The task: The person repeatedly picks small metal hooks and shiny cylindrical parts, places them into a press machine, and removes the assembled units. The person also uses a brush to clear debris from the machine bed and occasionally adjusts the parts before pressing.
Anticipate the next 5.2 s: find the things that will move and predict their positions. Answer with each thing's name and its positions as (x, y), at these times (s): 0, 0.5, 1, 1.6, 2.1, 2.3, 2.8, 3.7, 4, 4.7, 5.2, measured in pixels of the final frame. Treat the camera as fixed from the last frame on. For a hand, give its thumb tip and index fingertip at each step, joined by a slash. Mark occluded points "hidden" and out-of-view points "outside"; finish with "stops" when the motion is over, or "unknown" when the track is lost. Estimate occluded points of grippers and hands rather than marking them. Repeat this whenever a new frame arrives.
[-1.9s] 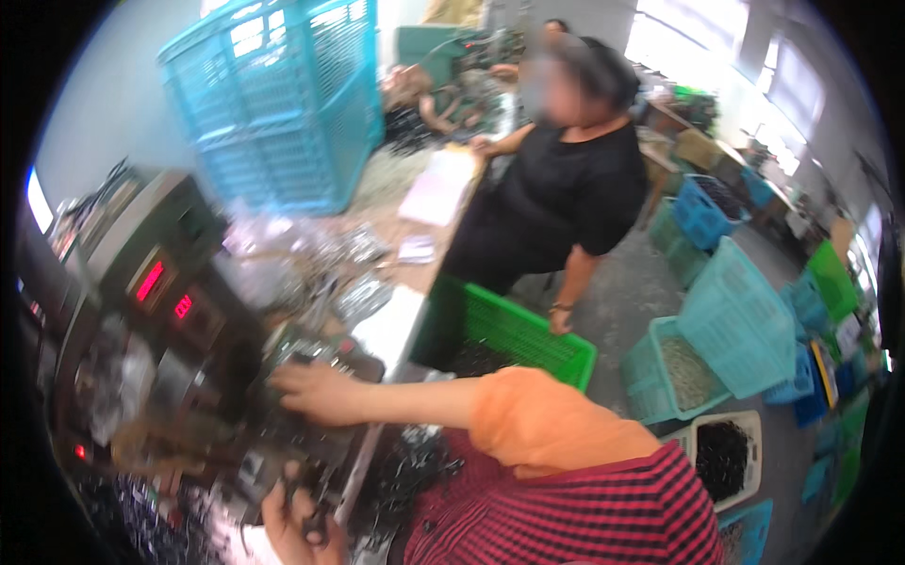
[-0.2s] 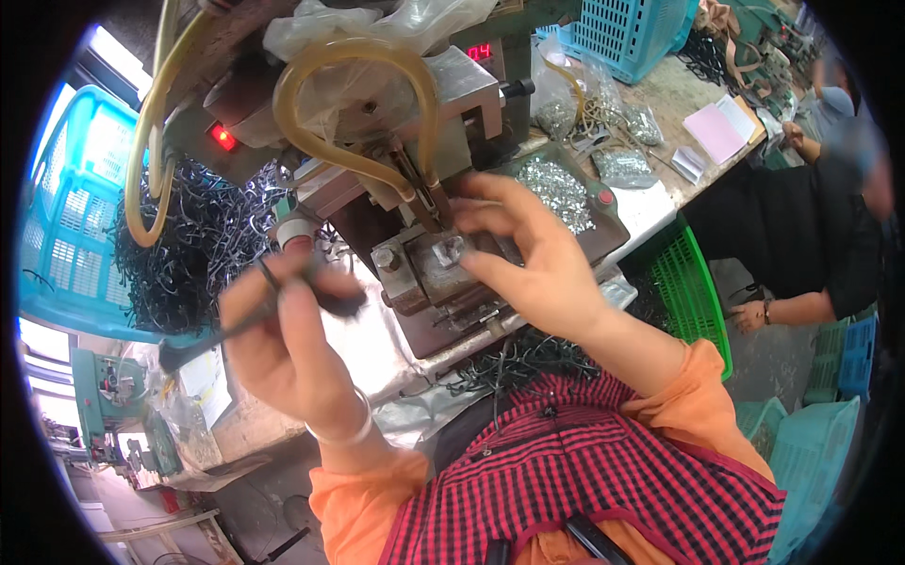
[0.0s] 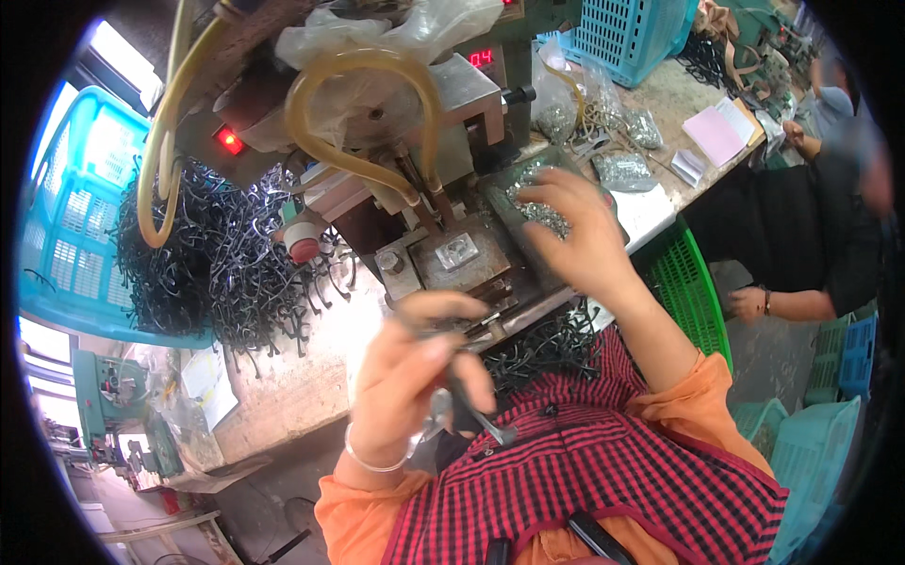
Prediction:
small black hand tool: (464, 410) (502, 366) (514, 364) (313, 242) (309, 303) (322, 241) (476, 282) hidden hidden hidden (304, 306)
black eyeglass frame: (452, 374) (499, 310) (496, 310) (500, 318) (500, 318) hidden hidden hidden hidden hidden hidden
black eyeglass frame: hidden hidden hidden hidden (287, 316) (272, 258) (355, 278) (473, 305) (473, 305) (473, 305) hidden
left hand: (425, 325)/(459, 296) (480, 286)/(523, 277) (480, 292)/(525, 287) (331, 272)/(336, 266) (272, 314)/(266, 308) (283, 257)/(265, 248) (494, 315)/(505, 308) (311, 271)/(309, 257) (310, 255)/(316, 248) (292, 286)/(288, 269) (262, 308)/(261, 294)
right hand: (539, 230)/(529, 197) (570, 194)/(572, 185) (564, 191)/(561, 184) (555, 217)/(553, 206) (464, 242)/(465, 187) (452, 240)/(456, 187) (557, 216)/(561, 207) (688, 94)/(690, 89) (645, 138)/(646, 131) (489, 210)/(490, 157) (459, 245)/(465, 191)

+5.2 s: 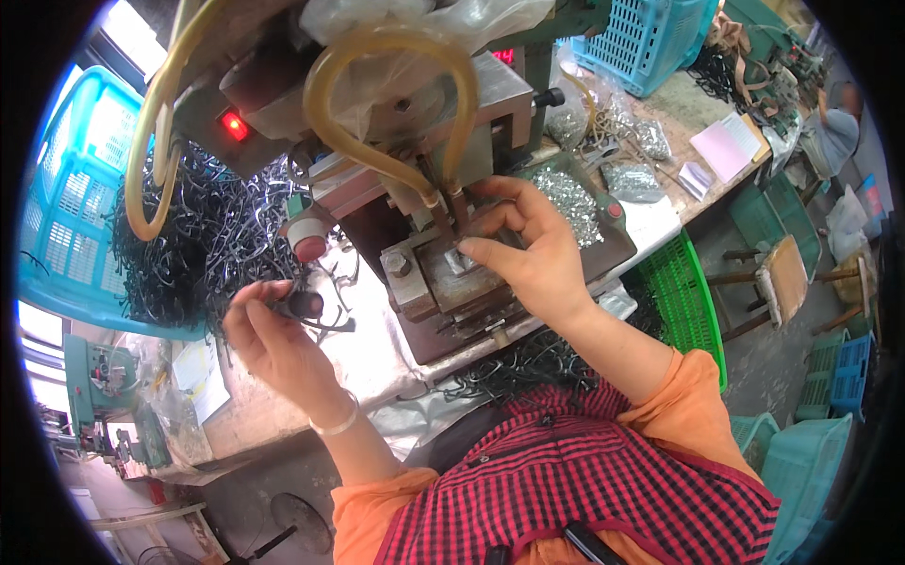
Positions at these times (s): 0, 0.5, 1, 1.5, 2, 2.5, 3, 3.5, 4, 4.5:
small black hand tool: (303, 304) (320, 223) (401, 303) (464, 360) (511, 361) (457, 352) hidden hidden hidden hidden
black eyeglass frame: (286, 315) (263, 251) (387, 286) (482, 311) (511, 313) (487, 304) hidden hidden hidden hidden
left hand: (259, 304)/(258, 289) (274, 225)/(250, 192) (456, 310)/(463, 279) (492, 316)/(510, 285) (495, 293)/(525, 274) (454, 286)/(500, 266) (370, 325)/(370, 308) (341, 322)/(333, 312) (272, 297)/(274, 290) (444, 328)/(452, 315)
right hand: (469, 248)/(476, 192) (461, 249)/(470, 189) (543, 266)/(543, 230) (563, 233)/(563, 229) (575, 203)/(576, 198) (525, 218)/(527, 207) (546, 212)/(546, 202) (571, 228)/(571, 218) (454, 237)/(455, 187) (519, 253)/(517, 216)

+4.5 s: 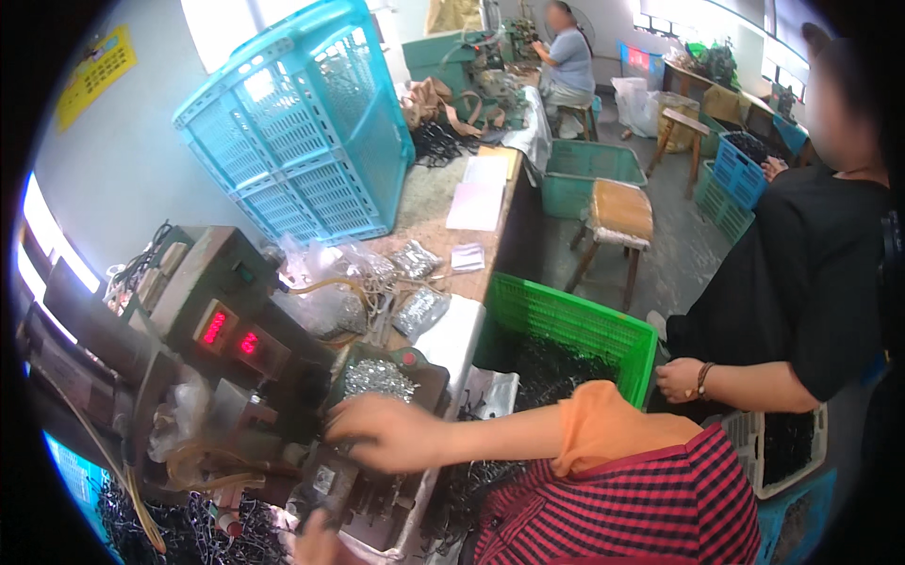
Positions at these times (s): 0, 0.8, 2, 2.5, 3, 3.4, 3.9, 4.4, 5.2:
small black hand tool: hidden (345, 487) hidden (295, 545) (299, 529) (346, 489) (318, 543) (291, 539) (238, 525)
black eyeglass frame: hidden hidden hidden (290, 555) outside (376, 493) (382, 488) (382, 488) hidden
left hand: (332, 530)/(328, 522) (370, 512)/(370, 493) (281, 538)/(278, 529) (273, 556)/(273, 554) (304, 541)/(299, 539) (381, 508)/(373, 497) (333, 538)/(327, 534) (278, 510)/(280, 508) (228, 553)/(212, 546)
right hand: (364, 447)/(342, 426) (389, 379)/(386, 372) (385, 398)/(379, 390) (330, 459)/(311, 430) (353, 439)/(327, 420) (385, 383)/(382, 376) (377, 385)/(371, 381) (391, 384)/(383, 376) (319, 469)/(298, 433)

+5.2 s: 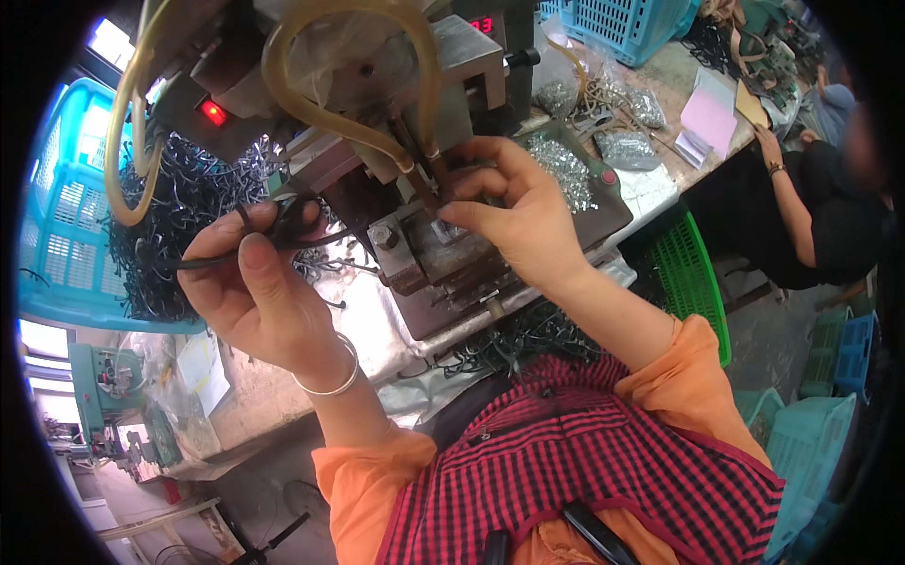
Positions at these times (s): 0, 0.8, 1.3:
small black hand tool: (294, 220) (476, 253) (241, 322)
black eyeglass frame: (254, 246) (512, 275) (479, 284)
left hand: (245, 257)/(228, 236) (486, 299)/(509, 288) (255, 304)/(238, 302)
right hand: (455, 211)/(459, 156) (543, 199)/(541, 185) (539, 186)/(537, 176)

